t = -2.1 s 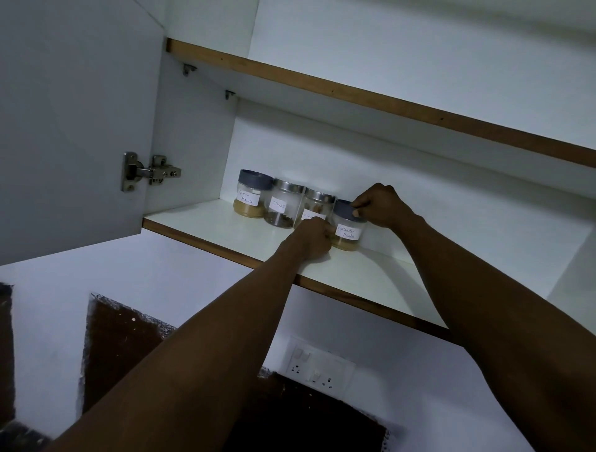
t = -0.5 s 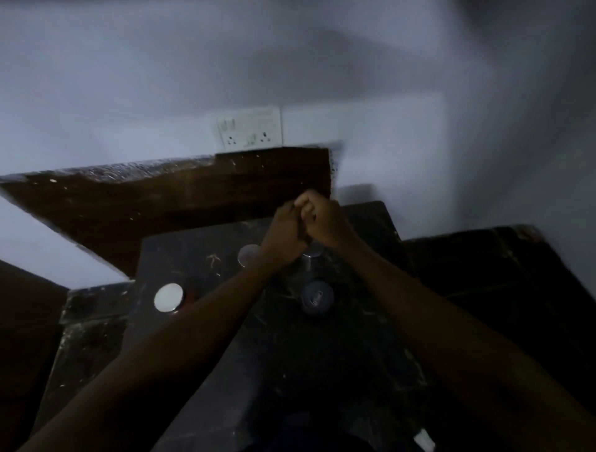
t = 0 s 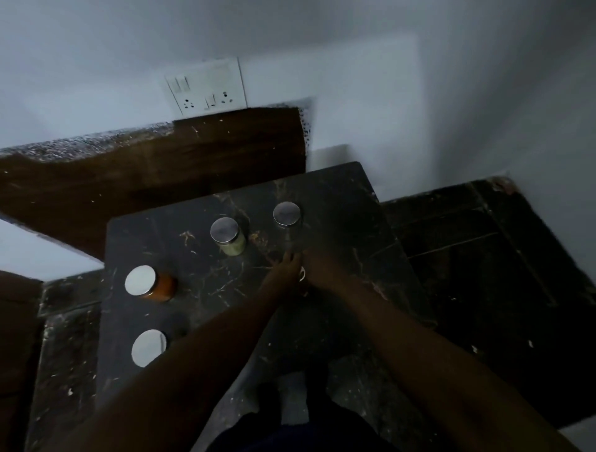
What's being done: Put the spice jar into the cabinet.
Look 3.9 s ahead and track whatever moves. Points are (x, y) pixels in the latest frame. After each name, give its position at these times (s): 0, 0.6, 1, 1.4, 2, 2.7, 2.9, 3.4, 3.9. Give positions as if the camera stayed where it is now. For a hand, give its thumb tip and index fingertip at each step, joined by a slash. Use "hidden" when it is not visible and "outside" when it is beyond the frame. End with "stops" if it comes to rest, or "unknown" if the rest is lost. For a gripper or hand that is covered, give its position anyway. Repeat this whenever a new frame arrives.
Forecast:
grey-lidded jar of black pepper: (302, 277) (269, 130) outside outside outside outside outside outside outside
left hand: (308, 287)/(301, 253) (278, 143)/(258, 74) unknown
right hand: (302, 273)/(304, 255) (283, 151)/(270, 92) outside outside outside outside outside outside outside

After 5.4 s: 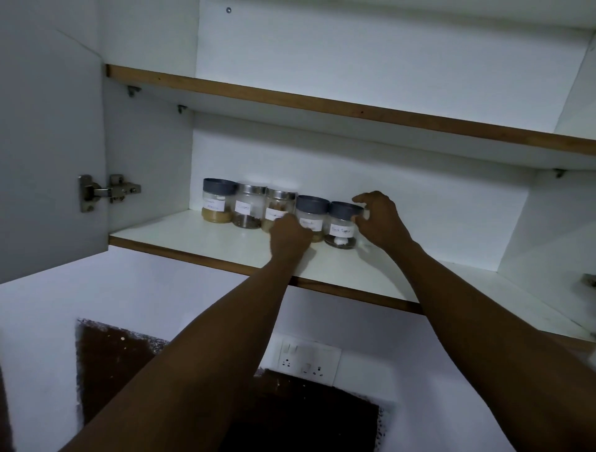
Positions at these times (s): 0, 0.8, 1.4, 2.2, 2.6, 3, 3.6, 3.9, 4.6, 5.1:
steel-lidded jar of orange powder: hidden outside outside outside (202, 318) (274, 226) (376, 249) (383, 240) (375, 235) (376, 234)
left hand: (304, 229)/(297, 231) outside/(202, 439) outside outside/(148, 437) (232, 345)/(189, 296) (300, 253)/(261, 201) (386, 256)/(358, 237) (391, 250)/(371, 244) (361, 244)/(358, 244) (365, 246)/(361, 249)
right hand: (360, 220)/(357, 204) outside/(197, 434) outside outside/(151, 447) (195, 294)/(205, 275) (274, 210)/(269, 187) (372, 226)/(383, 219) (404, 242)/(393, 215) (388, 218)/(390, 216) (386, 219)/(392, 217)

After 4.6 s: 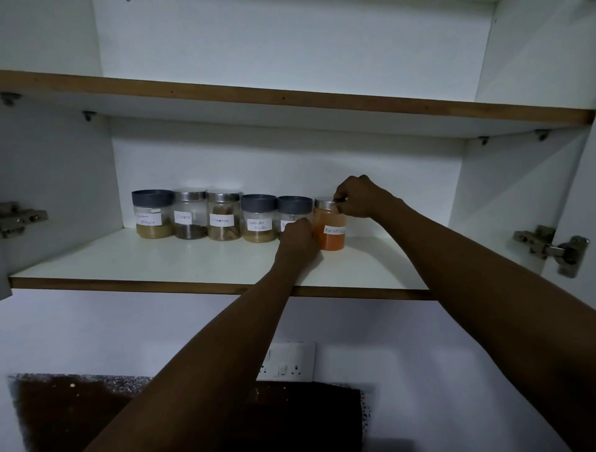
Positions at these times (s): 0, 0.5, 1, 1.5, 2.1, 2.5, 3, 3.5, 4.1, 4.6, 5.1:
steel-lidded jar of brown spice: outside outside outside outside outside outside outside outside outside (201, 335) (346, 238)
left hand: (313, 237)/(310, 237) (317, 238)/(314, 242) (319, 245)/(316, 243) (319, 247)/(318, 238) (320, 240)/(318, 250) (293, 280)/(290, 288) outside outside outside (229, 312)/(215, 269) (354, 216)/(336, 212)
right hand: (336, 206)/(338, 203) (334, 207)/(341, 205) (337, 204)/(340, 203) (334, 205)/(337, 202) (325, 213)/(336, 191) (301, 259)/(288, 240) outside outside outside (207, 326)/(224, 267) (343, 230)/(352, 205)

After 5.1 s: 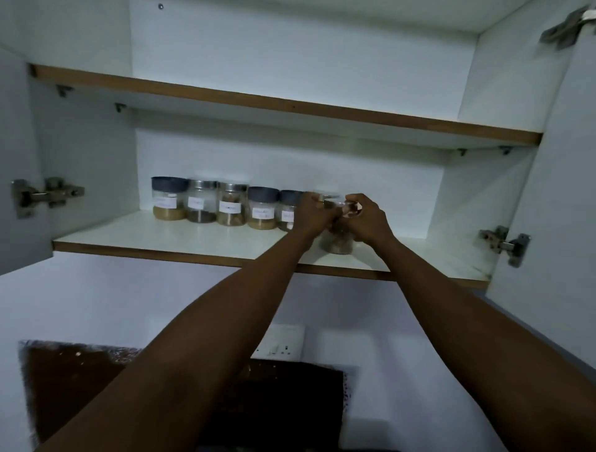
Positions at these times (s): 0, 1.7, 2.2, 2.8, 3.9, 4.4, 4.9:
steel-lidded jar of brown spice: (337, 226) (351, 218) (351, 217) (350, 210) stops
steel-lidded jar with a little dark spice: hidden hidden hidden hidden outside (363, 428) (393, 252)
left hand: (345, 208)/(330, 205) (339, 241)/(340, 232) (338, 238)/(341, 231) (346, 243)/(341, 248) outside (372, 451)/(363, 380) (399, 249)/(380, 211)
right hand: (335, 220)/(345, 200) (369, 205)/(364, 201) (364, 204)/(361, 202) (365, 231)/(369, 202) outside (365, 447)/(362, 404) (398, 232)/(398, 210)

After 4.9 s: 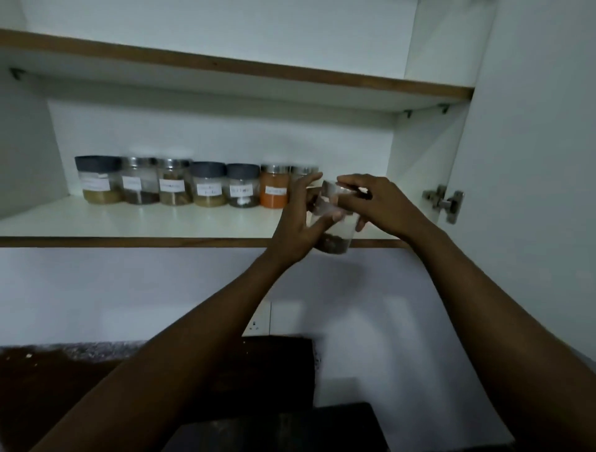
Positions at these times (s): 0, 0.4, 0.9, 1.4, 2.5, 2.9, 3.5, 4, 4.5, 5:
steel-lidded jar with a little dark spice: (335, 218) (330, 201) (334, 196) (336, 194) (335, 191) (334, 190) stops
left hand: (339, 214)/(320, 177) (333, 194)/(317, 186) (329, 192)/(319, 203) (320, 197)/(319, 201) (320, 202)/(319, 198) (320, 202)/(320, 199) (320, 201)/(320, 201) (321, 204)/(320, 205) (325, 199)/(322, 207) (275, 313)/(274, 294)
right hand: (337, 196)/(339, 175) (344, 185)/(342, 177) (352, 180)/(349, 176) (352, 179)/(347, 172) (346, 175)/(345, 170) (342, 175)/(342, 171) (340, 174)/(340, 172) (341, 174)/(340, 172) (334, 194)/(347, 162) (264, 314)/(251, 287)

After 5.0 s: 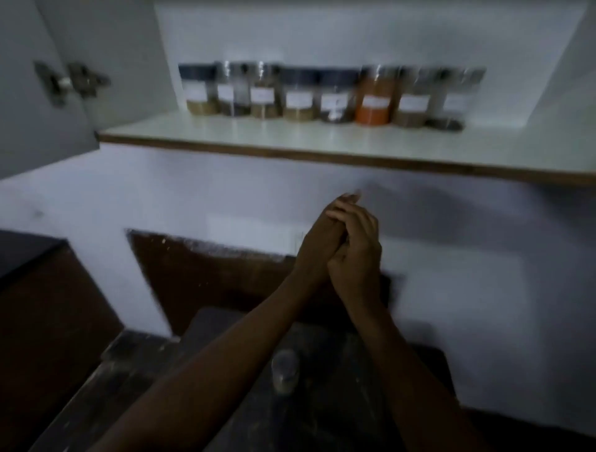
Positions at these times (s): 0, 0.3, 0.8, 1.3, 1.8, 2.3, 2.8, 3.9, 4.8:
steel-lidded jar of green spice: (285, 372) (285, 372) (274, 377) (274, 376) (291, 308) (353, 135) (426, 93) (513, 102) (504, 98)
left hand: (356, 241)/(358, 220) (294, 340)/(294, 322) (279, 387)/(277, 361) (274, 384)/(275, 358) (315, 328)/(287, 293) (391, 168)/(340, 121) (429, 117)/(417, 90) (486, 125)/(473, 118) (477, 122)/(475, 124)
right hand: (344, 239)/(333, 210) (285, 337)/(284, 313) (273, 387)/(281, 355) (272, 379)/(283, 359) (283, 303)/(305, 271) (376, 121)/(368, 74) (447, 71)/(453, 39) (525, 87)/(527, 89) (521, 127)/(514, 129)

